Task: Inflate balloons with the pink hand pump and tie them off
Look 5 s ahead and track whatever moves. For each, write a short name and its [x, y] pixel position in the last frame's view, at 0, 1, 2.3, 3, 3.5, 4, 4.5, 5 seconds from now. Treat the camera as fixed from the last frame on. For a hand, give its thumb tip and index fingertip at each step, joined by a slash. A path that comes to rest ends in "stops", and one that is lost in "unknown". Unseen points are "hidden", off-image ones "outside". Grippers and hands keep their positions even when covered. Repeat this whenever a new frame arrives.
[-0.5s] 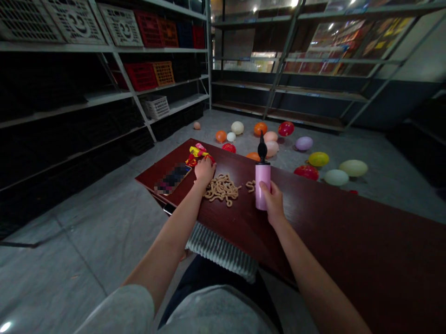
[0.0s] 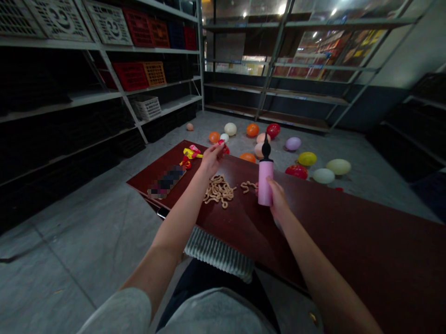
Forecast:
pink hand pump: [266, 178] [270, 201] [272, 200] [268, 197] [256, 194] [255, 189] [268, 187] [267, 186]
red balloon with gold print: [221, 144] [236, 156] [239, 155] [236, 158] [226, 165] [202, 156] [193, 153] [205, 157]
left hand: [223, 144]/[224, 145] [234, 152]/[237, 154] [245, 157]/[250, 160] [241, 151]/[254, 157] [240, 158]/[247, 160] [215, 151]/[217, 161] [207, 149]/[208, 160] [221, 155]/[221, 164]
right hand: [265, 177]/[261, 181] [273, 195]/[261, 202] [276, 194]/[260, 198] [269, 197]/[262, 197] [256, 202]/[257, 190] [259, 200]/[264, 185] [273, 196]/[281, 186] [270, 195]/[279, 186]

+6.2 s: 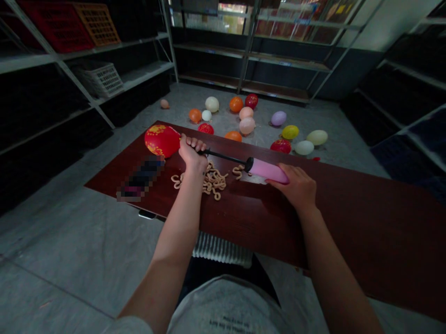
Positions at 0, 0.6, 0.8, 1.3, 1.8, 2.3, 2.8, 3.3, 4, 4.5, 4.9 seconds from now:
pink hand pump: [261, 169] [268, 170] [262, 173] [253, 173] [257, 171] [267, 170] [257, 173] [249, 170] [271, 168] [259, 171] [251, 169]
red balloon with gold print: [162, 141] [175, 141] [185, 141] [192, 149] [167, 153] [168, 147] [199, 144] [175, 144] [159, 139] [185, 139] [189, 141]
left hand: [187, 133]/[189, 145] [196, 135]/[199, 148] [207, 138]/[208, 151] [206, 139]/[218, 154] [183, 140]/[189, 150] [188, 131]/[194, 148] [222, 137]/[225, 156] [199, 138]/[202, 149] [182, 127]/[190, 145] [211, 132]/[216, 151] [216, 134]/[219, 152]
right hand: [269, 179]/[278, 166] [272, 180]/[281, 169] [266, 182]/[276, 171] [257, 184]/[267, 172] [265, 181]/[274, 166] [271, 180]/[280, 167] [259, 184]/[267, 173] [255, 182]/[263, 166] [273, 179]/[283, 163] [263, 181]/[269, 172] [256, 182]/[263, 166]

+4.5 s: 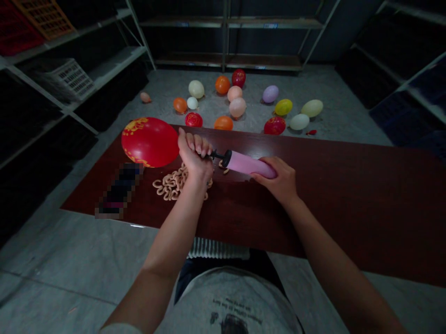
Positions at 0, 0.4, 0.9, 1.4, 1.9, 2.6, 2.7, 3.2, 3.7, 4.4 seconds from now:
pink hand pump: [243, 163] [236, 162] [244, 156] [254, 161] [236, 165] [244, 158] [250, 156] [249, 160] [237, 167] [252, 157]
red balloon with gold print: [151, 142] [158, 142] [135, 146] [113, 147] [138, 143] [129, 148] [121, 149] [113, 154] [148, 139] [111, 151]
left hand: [182, 127]/[191, 149] [189, 129]/[197, 149] [168, 131]/[173, 147] [145, 128]/[156, 147] [171, 128]/[181, 150] [165, 130]/[170, 149] [157, 130]/[164, 149] [144, 129]/[157, 151] [188, 127]/[195, 152] [153, 133]/[158, 150]
right hand: [250, 173]/[257, 162] [244, 174]/[250, 155] [256, 166]/[260, 149] [263, 174]/[265, 154] [247, 178]/[248, 162] [257, 168]/[263, 148] [264, 165]/[270, 146] [260, 171]/[267, 153] [244, 180]/[250, 164] [267, 167]/[274, 148]

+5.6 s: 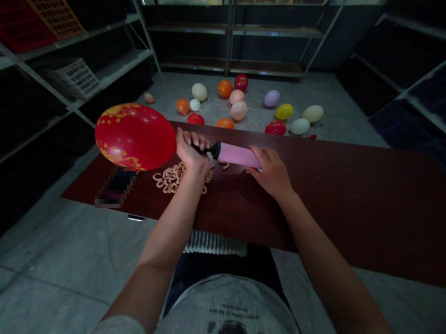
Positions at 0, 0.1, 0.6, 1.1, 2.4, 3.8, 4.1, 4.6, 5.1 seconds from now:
pink hand pump: [233, 155] [234, 154] [255, 148] [260, 152] [254, 153] [246, 161] [254, 158] [256, 160] [247, 163]
red balloon with gold print: [136, 136] [128, 139] [94, 141] [117, 136] [99, 139] [127, 129] [110, 141] [125, 139] [162, 128]
left hand: [179, 124]/[187, 144] [174, 126]/[181, 143] [146, 117]/[156, 142] [164, 119]/[173, 142] [152, 120]/[161, 140] [181, 123]/[188, 143] [160, 126]/[165, 141] [172, 123]/[179, 143] [207, 126]/[211, 147]
right hand: [246, 166]/[249, 147] [246, 165]/[250, 146] [268, 158]/[271, 139] [272, 161]/[272, 144] [266, 161]/[268, 144] [249, 170]/[258, 155] [260, 166]/[268, 152] [261, 169]/[268, 156] [250, 173]/[258, 162]

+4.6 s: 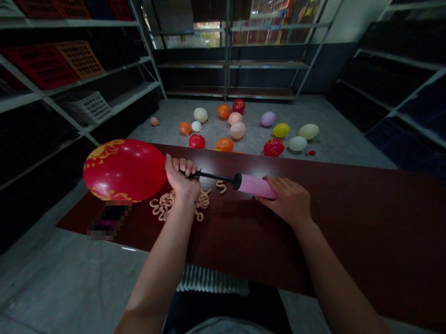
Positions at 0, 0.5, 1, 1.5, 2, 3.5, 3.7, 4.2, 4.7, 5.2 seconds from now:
pink hand pump: [253, 186] [244, 189] [247, 187] [251, 188] [243, 191] [247, 190] [242, 189] [237, 187] [247, 185] [249, 187]
red balloon with gold print: [125, 171] [161, 159] [129, 168] [98, 174] [146, 160] [104, 156] [138, 152] [143, 159] [104, 168] [87, 167]
left hand: [171, 152]/[176, 171] [204, 154]/[208, 174] [176, 155]/[180, 170] [154, 151]/[162, 171] [197, 153]/[203, 177] [167, 148]/[169, 172] [191, 149]/[191, 173] [195, 154]/[195, 173] [162, 153]/[164, 170] [154, 151]/[161, 172]
right hand: [259, 193]/[266, 181] [248, 198]/[256, 186] [254, 193]/[262, 179] [256, 195]/[264, 180] [247, 201]/[253, 186] [249, 199]/[258, 184] [245, 200]/[253, 186] [242, 198]/[251, 182] [253, 194]/[262, 178] [251, 195]/[260, 180]

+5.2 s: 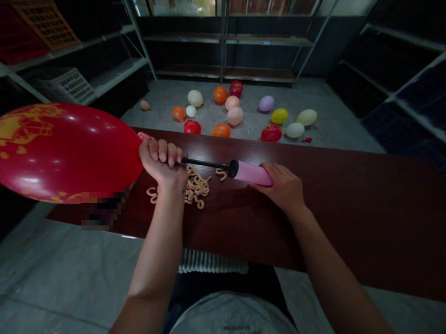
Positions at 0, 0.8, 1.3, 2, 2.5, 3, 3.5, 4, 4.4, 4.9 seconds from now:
pink hand pump: [250, 173] [238, 173] [248, 169] [242, 175] [234, 172] [248, 169] [254, 172] [240, 176] [236, 173] [248, 170]
red balloon with gold print: [68, 153] [136, 132] [92, 153] [115, 141] [138, 133] [91, 149] [85, 151] [142, 141] [125, 134] [79, 150]
left hand: [147, 136]/[156, 159] [192, 138]/[194, 159] [158, 140]/[163, 155] [167, 135]/[177, 155] [183, 135]/[195, 158] [160, 131]/[175, 156] [142, 135]/[158, 154] [187, 137]/[201, 162] [183, 137]/[192, 162] [147, 135]/[167, 155]
right hand: [252, 181]/[261, 167] [243, 185]/[252, 169] [253, 178]/[263, 162] [245, 185]/[254, 170] [240, 185]/[249, 169] [251, 180]/[262, 161] [255, 179]/[265, 162] [244, 187]/[251, 171] [239, 185]/[247, 166] [252, 179]/[262, 157]

